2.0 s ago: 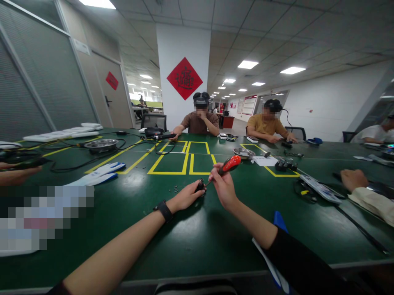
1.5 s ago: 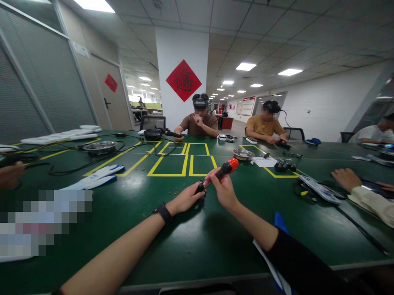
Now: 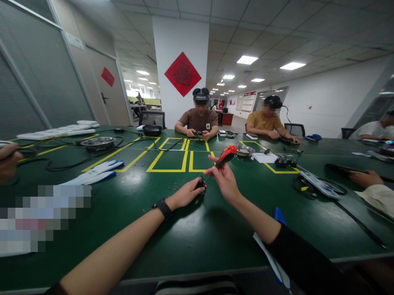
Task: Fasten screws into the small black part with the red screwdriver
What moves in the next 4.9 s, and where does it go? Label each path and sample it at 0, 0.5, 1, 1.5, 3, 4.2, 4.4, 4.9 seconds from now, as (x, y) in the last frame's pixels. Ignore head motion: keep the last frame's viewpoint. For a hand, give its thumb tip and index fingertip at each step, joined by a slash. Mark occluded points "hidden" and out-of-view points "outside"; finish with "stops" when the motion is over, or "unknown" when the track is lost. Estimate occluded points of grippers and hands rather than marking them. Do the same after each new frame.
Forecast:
right hand: (214, 168)/(214, 159) (213, 171)/(215, 158) (217, 171)/(216, 166) (215, 169)/(213, 168) (214, 171)/(212, 170) (216, 170)/(214, 169) (215, 170)/(214, 169) (212, 171)/(211, 165)

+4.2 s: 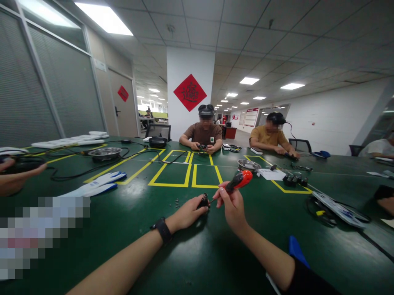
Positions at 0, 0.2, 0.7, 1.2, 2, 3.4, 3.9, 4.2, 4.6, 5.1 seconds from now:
red and black screwdriver: (233, 185) (232, 185) (224, 180) (224, 181) (226, 179) (234, 184) (232, 182) (228, 182) (233, 184) (232, 182)
right hand: (222, 189)/(221, 187) (221, 189)/(220, 187) (219, 190)/(218, 183) (223, 188)/(219, 181) (224, 187)/(219, 178) (222, 185)/(222, 183) (221, 188)/(223, 178) (222, 187)/(219, 180) (223, 189)/(223, 180) (224, 186)/(226, 172)

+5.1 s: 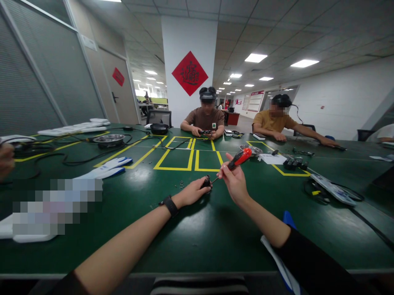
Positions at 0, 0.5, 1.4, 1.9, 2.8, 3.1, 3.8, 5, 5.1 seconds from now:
red and black screwdriver: (233, 164) (234, 165) (228, 163) (230, 166) (230, 166) (231, 168) (226, 166) (244, 167) (247, 168)
right hand: (225, 167)/(228, 155) (225, 167)/(225, 164) (221, 171)/(219, 167) (223, 171)/(222, 168) (221, 172)/(220, 169) (223, 171)/(224, 160) (221, 171)/(221, 164) (246, 163)/(239, 166) (250, 163)/(243, 166)

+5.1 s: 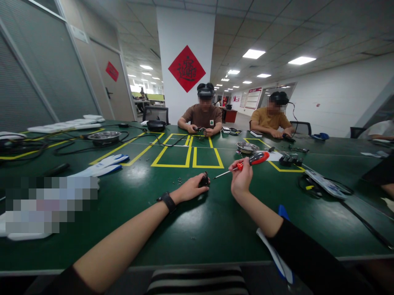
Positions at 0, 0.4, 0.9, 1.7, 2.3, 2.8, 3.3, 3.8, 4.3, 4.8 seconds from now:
red and black screwdriver: (244, 164) (245, 168) (240, 168) (222, 171) (213, 173) (220, 172) (221, 171) (226, 168) (215, 185) (212, 185)
small metal screw: hidden hidden hidden hidden hidden hidden hidden (195, 169) (195, 165) (207, 174)
left hand: (210, 188)/(211, 180) (207, 190)/(209, 173) (200, 180)/(204, 168) (184, 174)/(178, 170) (188, 175)/(180, 171) (187, 175)/(180, 171) (192, 171)/(194, 176) (193, 168)/(194, 174) (195, 166)/(195, 166) (207, 178)/(208, 181)
right hand: (247, 159)/(241, 162) (253, 162)/(244, 169) (230, 163)/(232, 164) (218, 169)/(218, 172) (212, 172)/(209, 172) (218, 169)/(216, 172) (222, 167)/(221, 170) (228, 164)/(224, 166) (215, 183)/(210, 181) (212, 180)/(207, 176)

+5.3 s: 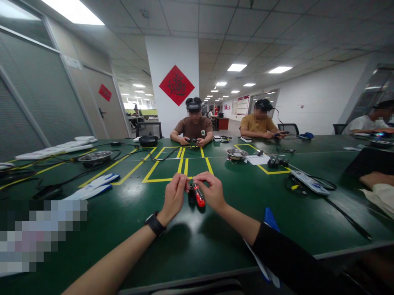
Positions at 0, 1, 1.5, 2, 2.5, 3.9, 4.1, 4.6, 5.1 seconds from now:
small metal screw: (190, 178) (199, 179) (195, 180) (196, 179) (193, 182) (187, 190) (188, 190) (191, 188) (189, 191)
right hand: (197, 182)/(194, 182) (203, 178)/(201, 178) (200, 180)/(198, 180) (200, 180)/(198, 180) (198, 184)/(196, 184) (190, 191)/(189, 190) (191, 191)/(190, 191) (195, 191)/(193, 191) (193, 197)/(192, 197)

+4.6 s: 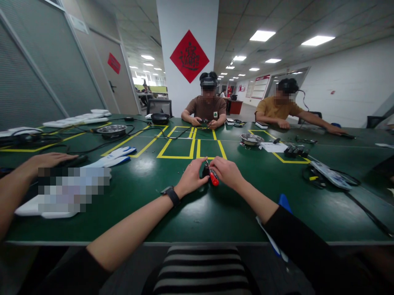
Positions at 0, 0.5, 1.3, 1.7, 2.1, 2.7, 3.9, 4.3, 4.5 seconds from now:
red and black screwdriver: (212, 175) (212, 175) (212, 175) (212, 175) (212, 175) (212, 175) (240, 148) (243, 151) (237, 155)
left hand: (208, 175)/(209, 160) (209, 177)/(209, 169) (210, 176)/(209, 169) (209, 173)/(208, 172) (209, 173)/(208, 171) (210, 176)/(208, 170) (209, 177)/(210, 167) (209, 177)/(210, 169) (209, 177)/(209, 171)
right hand: (212, 169)/(210, 169) (210, 175)/(208, 175) (214, 170)/(211, 168) (219, 175)/(211, 176) (218, 175)/(210, 175) (217, 173)/(212, 173) (232, 151)/(231, 148) (237, 154)/(233, 152) (229, 159)/(225, 157)

